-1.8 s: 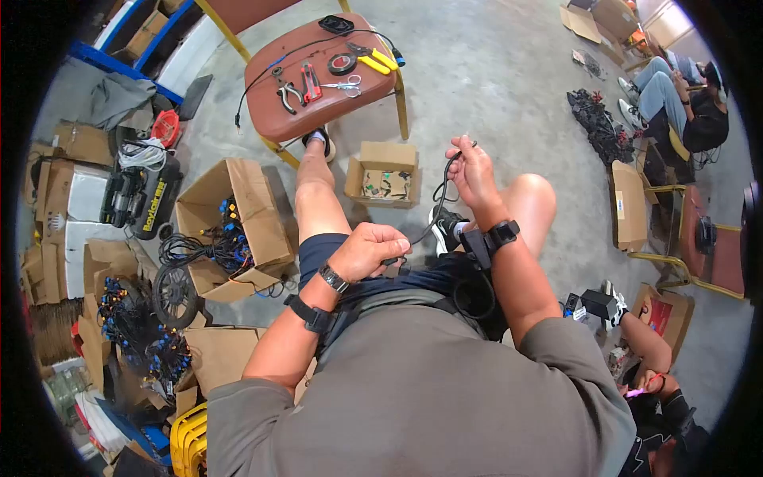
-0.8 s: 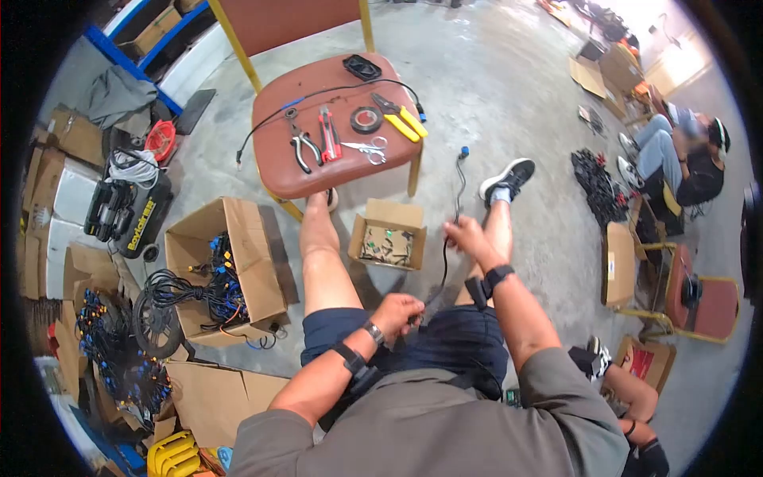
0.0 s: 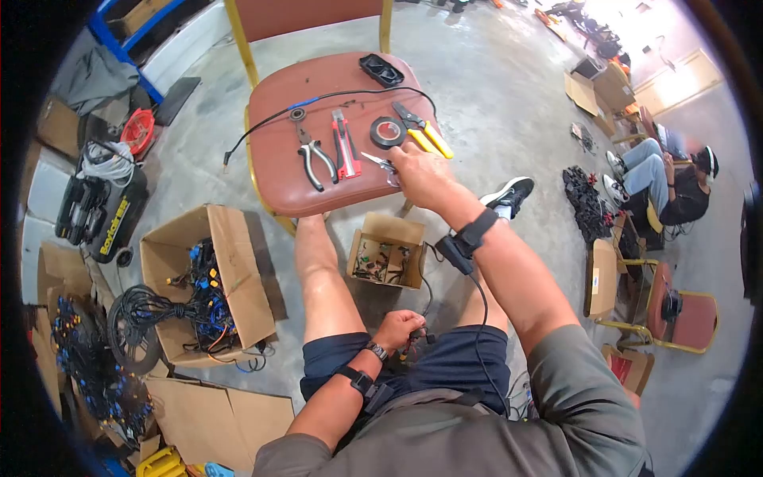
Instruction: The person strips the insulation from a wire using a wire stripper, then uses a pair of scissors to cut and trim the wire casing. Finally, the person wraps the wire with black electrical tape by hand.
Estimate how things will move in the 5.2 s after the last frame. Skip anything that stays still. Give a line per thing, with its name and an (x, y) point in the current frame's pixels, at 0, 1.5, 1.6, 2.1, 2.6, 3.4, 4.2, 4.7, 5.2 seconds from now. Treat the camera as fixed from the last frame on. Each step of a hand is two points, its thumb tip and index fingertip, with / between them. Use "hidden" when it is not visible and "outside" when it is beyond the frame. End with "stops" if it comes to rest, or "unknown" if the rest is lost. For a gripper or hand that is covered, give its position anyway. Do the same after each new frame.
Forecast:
black cable with blue connector: (424, 277) (472, 290) (469, 288) (465, 290) (465, 296) (473, 297) (474, 299) (467, 307) (464, 311)
small silver scissors: (386, 165) (468, 359) (467, 359) (466, 356) (469, 365) (482, 379) (471, 371) (471, 375) (481, 379)
left hand: (422, 319)/(424, 322) (459, 352)/(463, 335) (457, 352)/(462, 335) (458, 342)/(461, 335) (460, 354)/(464, 348) (456, 364)/(465, 353) (465, 357)/(471, 344) (464, 362)/(470, 351) (459, 367)/(468, 358)
right hand: (407, 174)/(401, 161) (475, 366)/(464, 366) (475, 365)/(465, 366) (475, 363)/(461, 361) (478, 377)/(463, 371) (493, 387)/(480, 391) (480, 386)/(467, 379) (479, 388)/(466, 379) (491, 391)/(478, 388)

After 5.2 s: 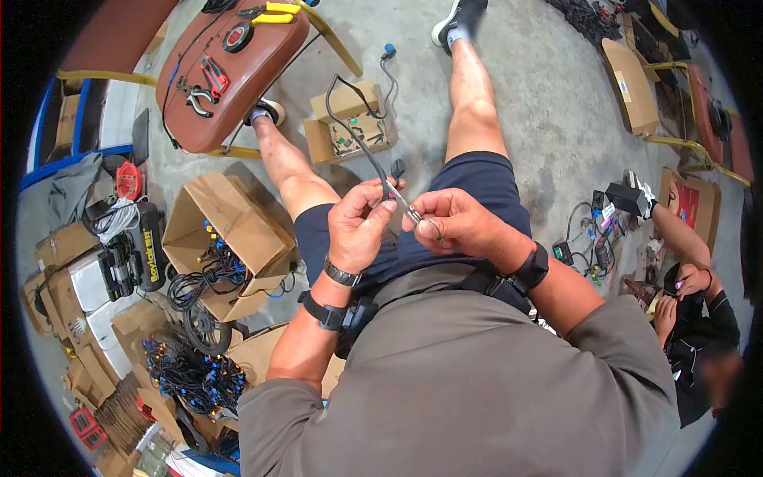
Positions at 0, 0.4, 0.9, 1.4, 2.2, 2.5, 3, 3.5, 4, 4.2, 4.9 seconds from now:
black cable with blue connector: (354, 135) (372, 125) (365, 131) (353, 141) (344, 142) (353, 143) (375, 146) (346, 151) stops
small silver scissors: (414, 215) (429, 218) (422, 212) (423, 217) (418, 228) (427, 230) (440, 235) (419, 225) (409, 228) (406, 228) (403, 231)
left hand: (391, 207)/(392, 191) (388, 206)/(393, 197) (383, 200)/(398, 186) (388, 197)/(404, 184) (394, 210)/(401, 198) (396, 215)/(403, 203) (403, 227)/(405, 211) (386, 209)/(396, 196) (383, 206)/(395, 192) (386, 210)/(396, 192) (388, 217)/(390, 196)
right hand: (423, 228)/(412, 229) (439, 231)/(431, 235) (433, 231)/(428, 230) (434, 231)/(422, 234) (430, 245)/(414, 242) (440, 246)/(429, 247) (451, 251)/(448, 256) (430, 243)/(423, 244) (418, 244)/(405, 245) (413, 242)/(400, 241) (409, 250)/(395, 241)

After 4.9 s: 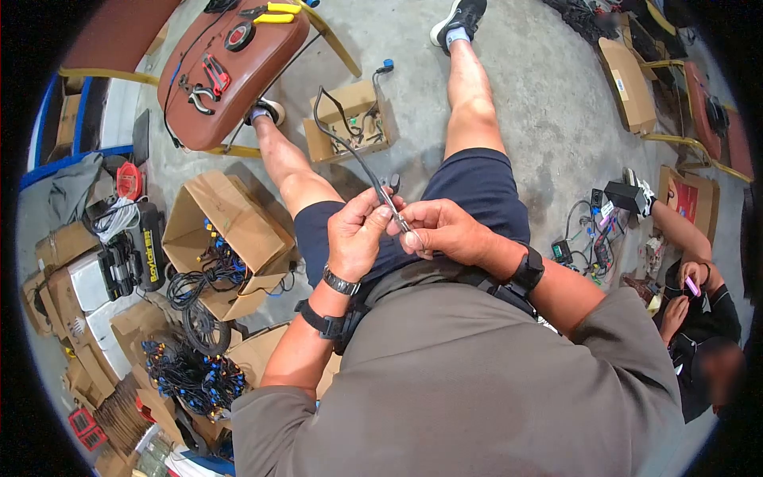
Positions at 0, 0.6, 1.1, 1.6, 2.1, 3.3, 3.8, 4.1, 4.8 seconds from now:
black cable with blue connector: (343, 143) (351, 142) (381, 140) (322, 139) (321, 122) (355, 101) (380, 125) (392, 139) (382, 132)
small silver scissors: (402, 223) (410, 222) (416, 208) (374, 162) (249, 53) stops
left hand: (387, 210)/(389, 189) (384, 214)/(388, 199) (380, 208)/(382, 195) (354, 196)/(359, 192) (330, 177)/(342, 176) (314, 185)/(327, 181) (324, 205)/(326, 192) (323, 217)/(325, 205) (310, 212)/(315, 199)
right hand: (407, 241)/(393, 234) (419, 235)/(411, 238) (433, 223)/(428, 215) (391, 176)/(386, 160) (265, 52)/(259, 46) (342, 170)/(345, 164) (359, 193)/(357, 189) (351, 213)/(355, 223) (345, 224)/(350, 209)

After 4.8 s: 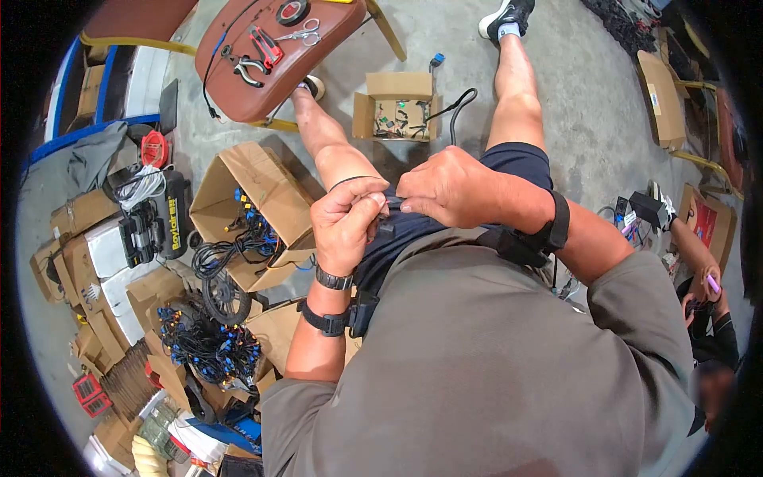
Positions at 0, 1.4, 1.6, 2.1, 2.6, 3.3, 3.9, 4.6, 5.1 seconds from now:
black cable with blue connector: (453, 129) (488, 148) (469, 146) (461, 127) (466, 128) (467, 133) (466, 135) (454, 123) (463, 132)
left hand: (377, 196)/(382, 183) (393, 219)/(398, 216) (390, 214)/(396, 215) (390, 205)/(396, 210) (395, 198)/(404, 198) (398, 200)/(406, 199) (389, 204)/(394, 203) (366, 195)/(373, 191) (372, 199)/(374, 193)
right hand: (410, 210)/(417, 197) (427, 228)/(436, 230) (425, 223)/(430, 215) (435, 211)/(442, 205) (439, 204)/(442, 195) (436, 198)/(432, 184) (444, 200)/(436, 194) (431, 181)/(429, 172) (431, 186)/(435, 190)

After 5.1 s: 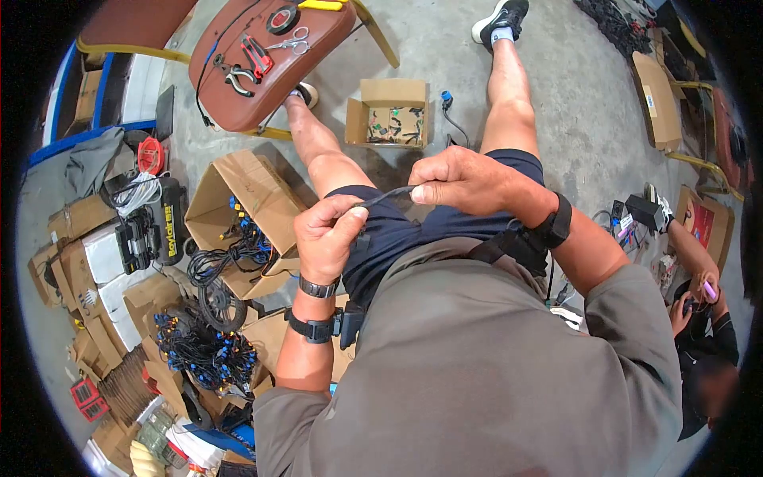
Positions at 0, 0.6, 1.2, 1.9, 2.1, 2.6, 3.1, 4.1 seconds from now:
black cable with blue connector: (449, 141) (393, 220) (393, 258) (476, 119) (478, 141) (374, 210) (365, 188) (396, 187)
left hand: (359, 210)/(361, 205) (371, 227)/(375, 222) (373, 254)/(375, 247) (345, 189)/(355, 194) (353, 189)/(358, 192) (343, 219)/(346, 214) (320, 202)/(325, 195) (372, 203)/(380, 200)
right hand: (417, 197)/(422, 200) (421, 220)/(417, 232) (422, 277)/(422, 278) (393, 172)/(400, 166) (400, 180)/(407, 168) (412, 205)/(406, 213) (403, 186)/(398, 182) (425, 182)/(418, 179)

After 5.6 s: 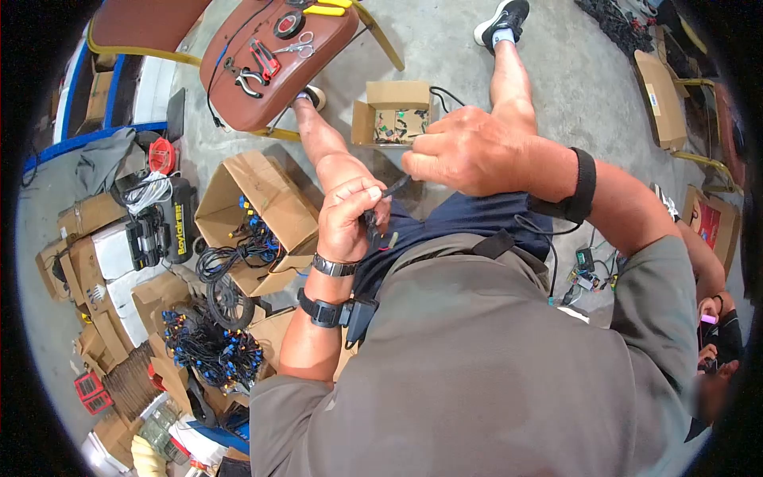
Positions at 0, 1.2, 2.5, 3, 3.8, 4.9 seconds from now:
black cable with blue connector: (399, 184) (383, 123) (435, 88) (434, 87) (429, 92) (420, 96)
small silver scissors: (298, 47) (267, 47) (465, 164) (469, 163) (466, 167) (470, 160)
left hand: (373, 187)/(384, 194) (369, 145)/(377, 140) (435, 144)/(440, 141) (438, 143)/(442, 139) (441, 154)/(443, 147) (441, 168)/(447, 150)
right hand: (436, 171)/(437, 163) (303, 44)/(297, 41) (462, 184)/(451, 180) (467, 183)/(452, 178) (462, 186)/(450, 181) (467, 189)/(456, 185)

